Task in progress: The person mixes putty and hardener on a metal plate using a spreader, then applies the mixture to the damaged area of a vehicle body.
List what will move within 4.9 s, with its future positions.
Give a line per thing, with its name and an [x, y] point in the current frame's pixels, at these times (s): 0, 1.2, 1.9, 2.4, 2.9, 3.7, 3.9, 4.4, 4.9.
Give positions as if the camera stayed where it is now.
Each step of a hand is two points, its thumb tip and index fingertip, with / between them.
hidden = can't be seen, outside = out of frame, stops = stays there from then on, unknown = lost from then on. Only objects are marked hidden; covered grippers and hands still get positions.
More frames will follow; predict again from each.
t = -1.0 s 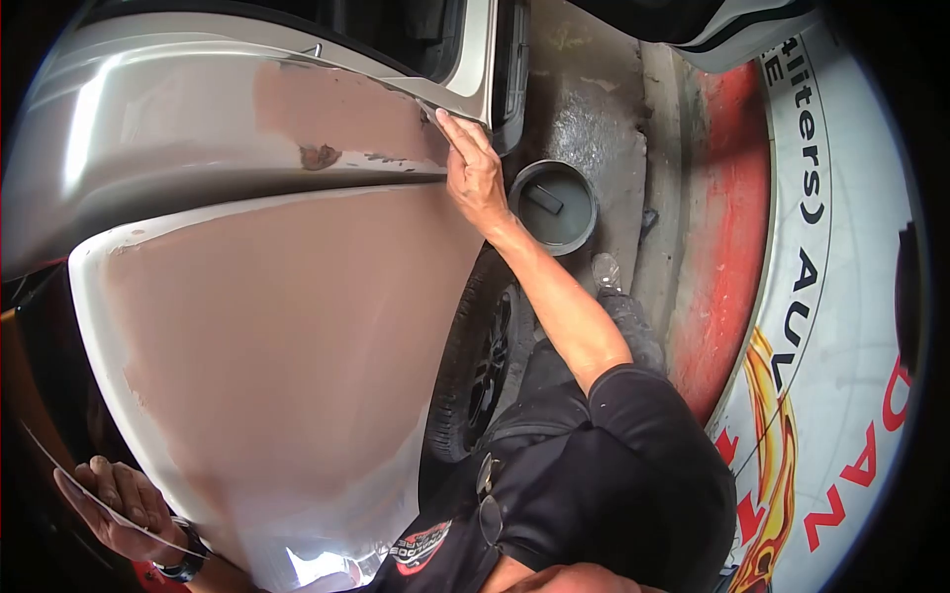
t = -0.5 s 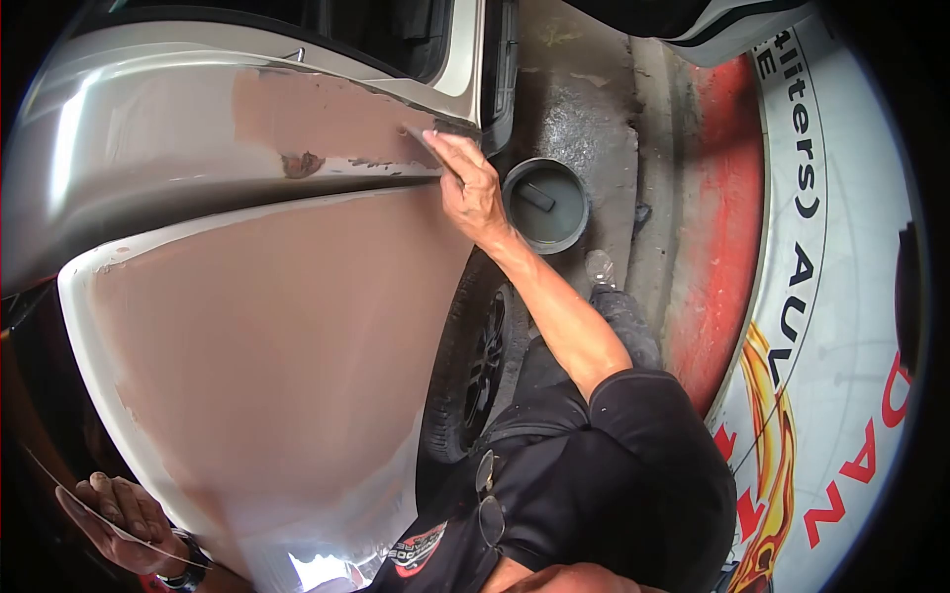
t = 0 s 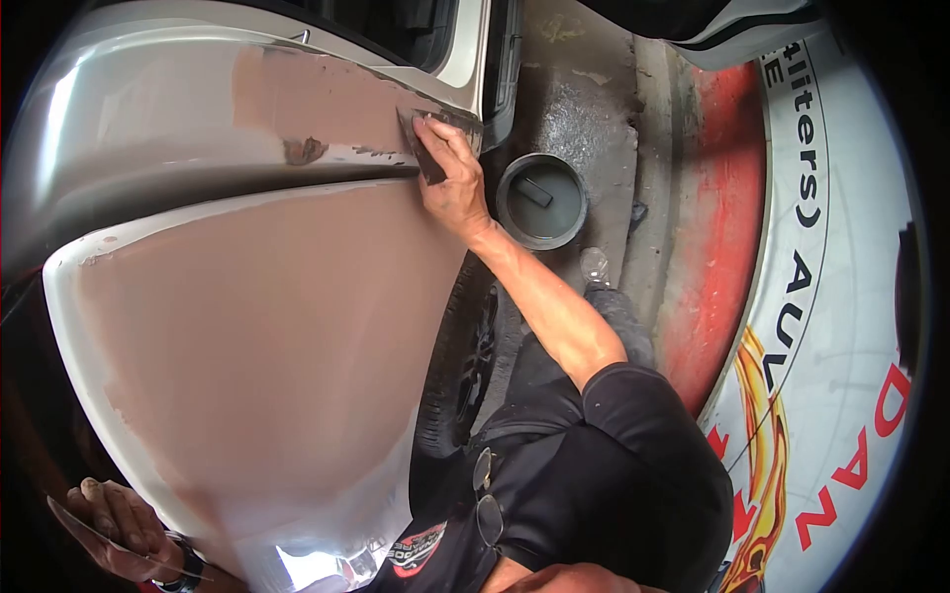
metal putty spreader: [420, 145] [413, 165] [495, 171] [196, 546] [331, 557] [716, 436] [745, 500] [510, 369] [524, 152]
metal mixing plate: [107, 541] [111, 540] [106, 445] [178, 575] [136, 467] [326, 506] [316, 527] [127, 498] [125, 560]
left hand: [68, 509]/[83, 496] [109, 523]/[64, 471] [94, 512]/[59, 446] unknown
right hand: [429, 167]/[419, 122] [418, 187]/[405, 141] [513, 192]/[488, 147] [303, 535]/[178, 574] [381, 549]/[303, 570] [704, 413]/[584, 495] [759, 437]/outside [590, 357]/[523, 371] [542, 170]/[532, 135]

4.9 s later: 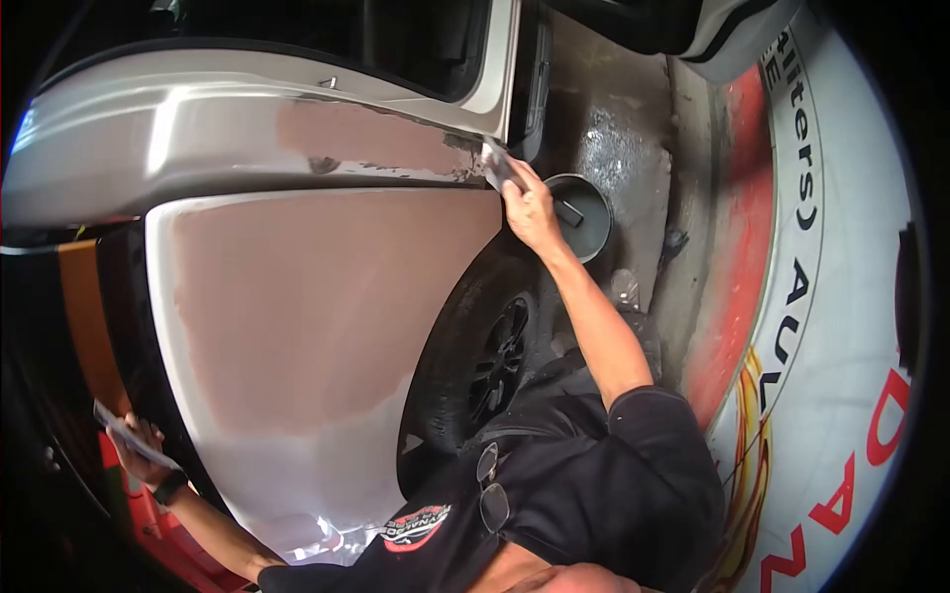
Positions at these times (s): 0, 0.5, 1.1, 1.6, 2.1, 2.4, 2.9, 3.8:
metal putty spreader: [497, 166] [459, 153] [454, 157] [452, 181] [443, 155] [452, 184] [443, 158] [551, 177]
metal mixing plate: [134, 436] [114, 443] [121, 453] [123, 454] [126, 449] [124, 450] [127, 451] [134, 442]
left hand: [114, 432]/[128, 428] [112, 442]/[123, 447] [114, 443]/[121, 446] [114, 445]/[119, 446] [114, 440]/[120, 446] [115, 440]/[122, 447] [115, 441]/[121, 445] [116, 444]/[125, 430]
right hand: [514, 180]/[504, 152] [472, 173]/[464, 141] [467, 171]/[460, 139] [459, 197]/[451, 167] [458, 174]/[449, 138] [462, 203]/[450, 171] [454, 176]/[447, 142] [556, 189]/[554, 164]

